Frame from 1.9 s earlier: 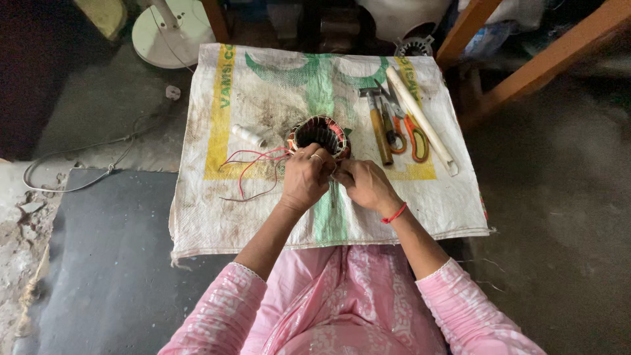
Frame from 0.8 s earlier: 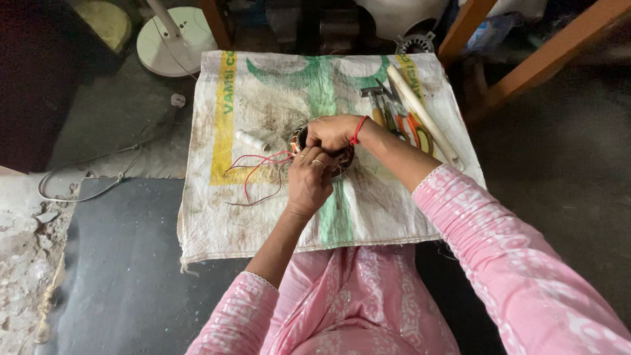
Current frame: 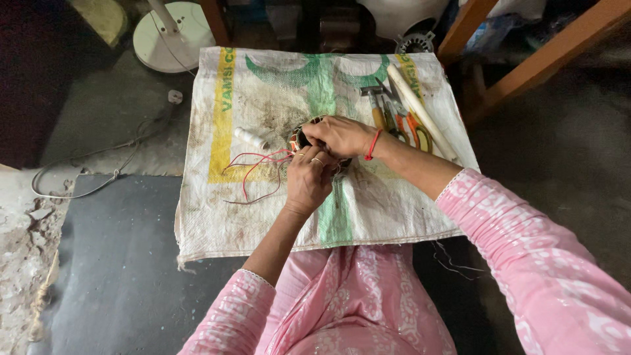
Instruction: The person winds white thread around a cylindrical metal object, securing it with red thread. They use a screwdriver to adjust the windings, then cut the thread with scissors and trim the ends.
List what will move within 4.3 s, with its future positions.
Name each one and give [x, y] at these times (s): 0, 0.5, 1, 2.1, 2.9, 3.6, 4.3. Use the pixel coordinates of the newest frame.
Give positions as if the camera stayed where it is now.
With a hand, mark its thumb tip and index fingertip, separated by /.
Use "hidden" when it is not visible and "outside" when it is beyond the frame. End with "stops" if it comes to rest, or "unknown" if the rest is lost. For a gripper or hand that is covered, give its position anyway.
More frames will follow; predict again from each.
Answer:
white binding thread: [337, 166] [332, 129] [348, 151] [334, 156] [334, 162] stops
right hand: [323, 155]/[321, 142] [334, 102]/[336, 104] [366, 143]/[368, 145] [340, 157]/[338, 154] [352, 168]/[335, 155] [344, 175]/[336, 156] [337, 165]/[337, 154]

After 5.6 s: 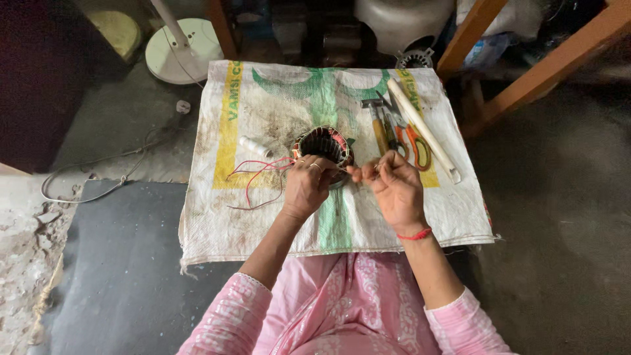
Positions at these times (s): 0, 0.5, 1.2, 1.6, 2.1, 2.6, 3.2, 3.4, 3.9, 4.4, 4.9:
white binding thread: [342, 170] [346, 171] [331, 171] [332, 173] [331, 172] [332, 175] [334, 171] [335, 169] [301, 148] [322, 159] [317, 145]
left hand: [331, 173]/[333, 170] [329, 184]/[326, 149] [323, 178]/[332, 171] [320, 177]/[328, 170] [326, 178]/[329, 167] [325, 178]/[327, 173] [325, 179]/[329, 169] [331, 177]/[333, 163] [313, 168]/[320, 161] [316, 146]/[315, 151] [309, 126]/[308, 128]
right hand: [384, 166]/[381, 171] [364, 151]/[367, 159] [338, 168]/[342, 162] [346, 166]/[347, 164] [345, 167]/[348, 170] [338, 184]/[340, 185] [337, 157]/[347, 154] [332, 126]/[342, 144] [285, 108]/[296, 128] [340, 161]/[339, 153] [337, 181]/[344, 166]

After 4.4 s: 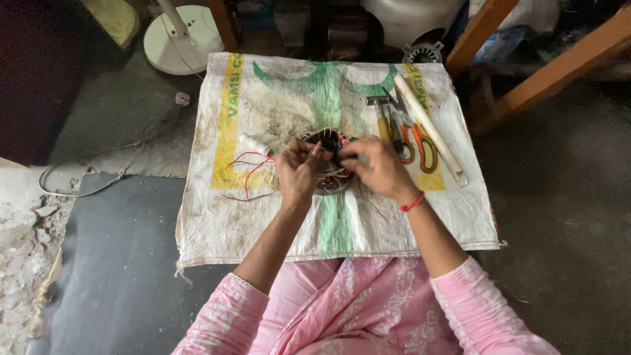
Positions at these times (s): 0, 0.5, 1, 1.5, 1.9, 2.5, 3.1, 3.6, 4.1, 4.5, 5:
white binding thread: [324, 158] [319, 144] [318, 141] [320, 141] [320, 140] [321, 134] [322, 135] [322, 135] [314, 132] [314, 133] [319, 128]
dark-handled screwdriver: [394, 126] [394, 126] [394, 126] [394, 126] [394, 126] [394, 126] [394, 126] [394, 126] [394, 126] [393, 123] [410, 155]
left hand: [318, 144]/[317, 149] [311, 123]/[310, 125] [318, 115]/[317, 115] [320, 115]/[317, 118] [321, 112]/[317, 117] [324, 114]/[319, 118] [325, 114]/[320, 118] [324, 114]/[319, 119] [314, 122]/[311, 123] [316, 118]/[311, 123] [319, 119]/[317, 119]
right hand: [343, 160]/[342, 152] [339, 181]/[347, 166] [341, 181]/[349, 180] [344, 182]/[347, 180] [340, 182]/[344, 186] [361, 180]/[365, 182] [341, 187]/[342, 182] [344, 185]/[350, 184] [378, 166]/[381, 163] [390, 130]/[400, 127] [427, 155]/[422, 149]

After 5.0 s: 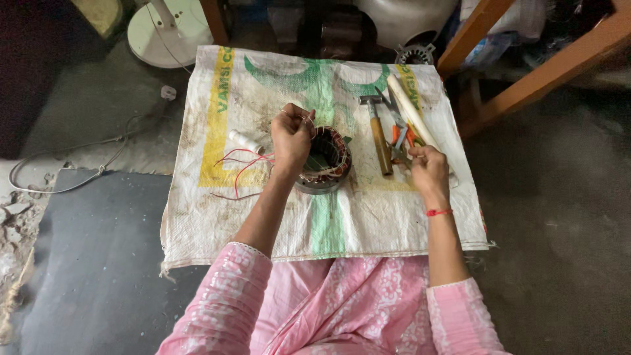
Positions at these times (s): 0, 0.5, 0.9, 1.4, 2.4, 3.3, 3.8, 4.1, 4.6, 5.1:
dark-handled screwdriver: [401, 156] [365, 193] [354, 191] [353, 190] [351, 187] [359, 177] [361, 176] [360, 175] [353, 175] [397, 163]
right hand: [417, 156]/[413, 150] [365, 198]/[370, 186] [357, 197]/[360, 188] [356, 195]/[361, 190] [359, 182]/[362, 184] [366, 175]/[362, 173] [370, 173]/[370, 171] [366, 175]/[367, 169] [355, 171]/[358, 170] [405, 153]/[415, 167]

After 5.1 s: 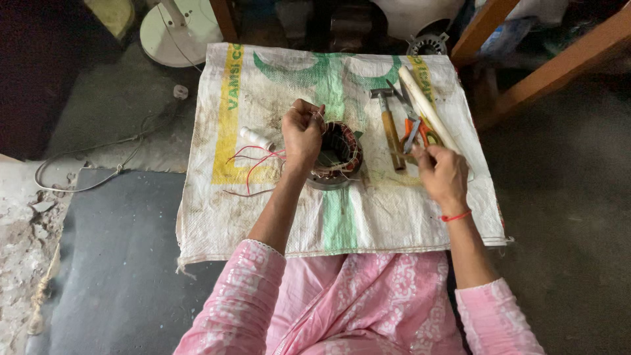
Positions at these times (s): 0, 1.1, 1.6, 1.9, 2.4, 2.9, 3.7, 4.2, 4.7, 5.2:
white binding thread: [321, 122] [342, 136] [339, 143] [342, 147] [353, 145] [366, 175] [354, 165] stops
dark-handled screwdriver: [409, 158] [416, 172] stops
left hand: [320, 115]/[318, 115] [342, 118]/[338, 123] [344, 122]/[338, 129] [349, 127]/[341, 132] [356, 129]/[350, 133] [423, 291]/[447, 280] [339, 168]/[343, 161] [339, 167]/[340, 163] [339, 171]/[343, 166] [342, 171]/[344, 168]
right hand: [417, 147]/[428, 161] [350, 149]/[352, 144] [336, 181]/[347, 170] [355, 173]/[355, 171] [342, 168]/[342, 164] [348, 163]/[346, 164] [348, 153]/[346, 153] stops

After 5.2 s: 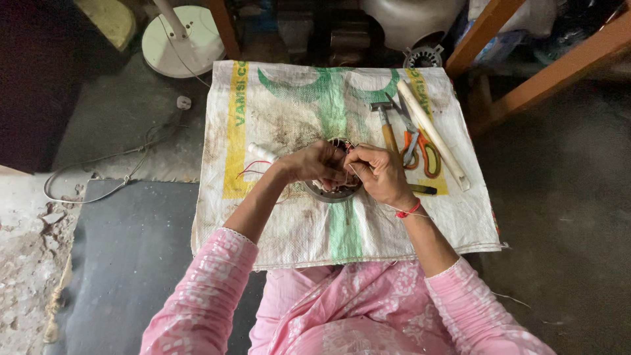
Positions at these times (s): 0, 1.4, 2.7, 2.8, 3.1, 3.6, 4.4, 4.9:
white binding thread: [354, 174] [376, 165] [273, 183] [336, 171] [342, 176] [341, 180] stops
left hand: [344, 179]/[346, 177] [341, 175]/[343, 174] [340, 175]/[338, 172] [342, 176]/[339, 173] [346, 177]/[340, 174] [345, 173]/[339, 173] [333, 173]/[337, 170] [328, 176]/[333, 174]
right hand: [349, 163]/[349, 165] [377, 154]/[375, 156] [299, 213]/[294, 205] [356, 160]/[354, 157] [351, 173]/[349, 170] [353, 171]/[353, 170] [345, 179]/[359, 176] [345, 179]/[358, 177]

